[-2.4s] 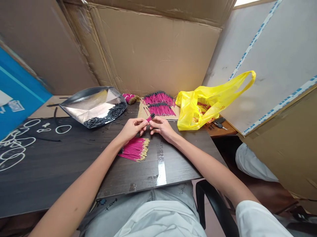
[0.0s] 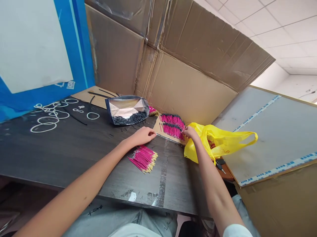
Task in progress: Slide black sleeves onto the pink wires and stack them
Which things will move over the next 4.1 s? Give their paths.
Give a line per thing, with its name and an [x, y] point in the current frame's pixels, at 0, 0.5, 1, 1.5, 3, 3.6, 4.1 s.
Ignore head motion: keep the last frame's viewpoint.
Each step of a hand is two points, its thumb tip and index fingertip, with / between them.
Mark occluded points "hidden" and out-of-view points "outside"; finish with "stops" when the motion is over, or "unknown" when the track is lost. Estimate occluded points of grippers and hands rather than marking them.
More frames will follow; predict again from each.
small bunch of pink wires: hidden hidden hidden hidden [149, 151] [156, 146] [157, 145]
left hand: [156, 136]/[156, 138] [156, 139]/[155, 142] [154, 141]/[154, 144] [154, 141]/[154, 144] [150, 153]/[148, 152] [156, 149]/[153, 150] [159, 148]/[154, 149]
right hand: [183, 134]/[184, 135] [183, 133]/[183, 134] [183, 133]/[182, 133] [184, 131]/[181, 128] [169, 148]/[167, 149] [163, 147]/[162, 147] [164, 147]/[161, 146]

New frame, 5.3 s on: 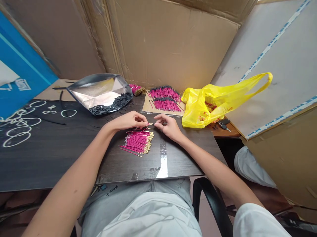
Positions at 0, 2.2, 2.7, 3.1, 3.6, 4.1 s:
small bunch of pink wires: [148, 124] hidden hidden [144, 117] [148, 120] [149, 121]
left hand: [149, 126]/[147, 129] [146, 123]/[148, 122] [145, 124]/[147, 125] stops
right hand: [155, 125]/[154, 120] [128, 108]/[126, 110] [131, 110]/[125, 111] [146, 105]/[148, 107] [157, 119]/[157, 119] [156, 122]/[156, 120]

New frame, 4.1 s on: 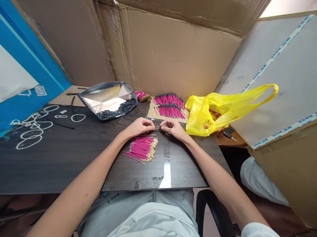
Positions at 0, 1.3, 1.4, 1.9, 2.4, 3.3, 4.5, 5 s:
right hand: [161, 129]/[161, 127] [159, 129]/[158, 126] [159, 129]/[158, 125] [161, 127]/[161, 122] [160, 127]/[161, 122] [161, 125]/[163, 119] [162, 124]/[159, 125] [158, 125]/[159, 126]

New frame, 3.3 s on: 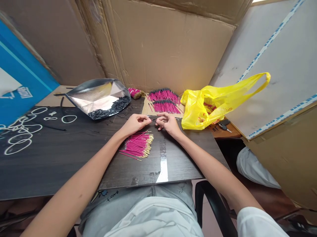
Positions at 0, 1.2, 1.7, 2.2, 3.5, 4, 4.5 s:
small bunch of pink wires: [150, 121] [152, 122] [151, 121] [151, 119] [175, 105] [174, 107] [173, 108]
left hand: [153, 121]/[150, 125] [154, 123]/[152, 127] [154, 122]/[152, 125] [153, 120]/[150, 124] [148, 117]/[149, 120] [147, 118]/[148, 121] [140, 134]/[139, 132]
right hand: [155, 121]/[157, 115] [155, 120]/[154, 121] [152, 121]/[153, 122] [153, 120]/[155, 118] [177, 105]/[176, 105] unknown

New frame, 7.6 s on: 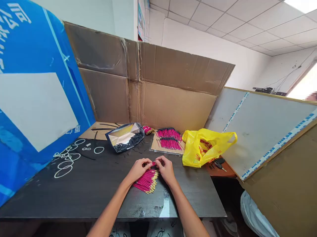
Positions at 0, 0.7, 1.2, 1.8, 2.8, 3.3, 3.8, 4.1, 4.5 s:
small bunch of pink wires: [154, 164] [156, 163] [154, 163] [153, 164] hidden hidden [143, 151] [144, 150] [146, 147]
left hand: [152, 163]/[152, 166] [156, 162]/[154, 166] [154, 162]/[155, 166] [153, 162]/[155, 166] [139, 154]/[144, 155] unknown
right hand: [156, 160]/[155, 161] [156, 160]/[155, 161] [157, 161]/[155, 160] [156, 162]/[154, 163] [127, 145]/[127, 147] [123, 152]/[123, 151] [146, 143]/[148, 147] [158, 156]/[159, 158] [157, 154]/[155, 153]

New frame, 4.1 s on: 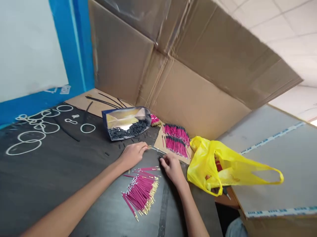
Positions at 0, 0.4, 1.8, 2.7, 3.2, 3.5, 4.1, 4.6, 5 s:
small bunch of pink wires: [148, 147] [152, 145] [159, 158] [159, 159] [161, 157] [160, 158] [159, 155] stops
left hand: [147, 148]/[148, 152] [152, 145]/[151, 148] [160, 156]/[155, 162] [160, 159]/[157, 164] [162, 156]/[158, 162] [162, 158]/[157, 164] [161, 155]/[155, 159] stops
right hand: [162, 160]/[162, 163] [162, 158]/[160, 155] [165, 156]/[163, 158] [162, 156]/[165, 163] [169, 153]/[166, 154] [164, 155]/[162, 156] [166, 153]/[162, 156] [165, 154]/[161, 158] [163, 155]/[162, 153]

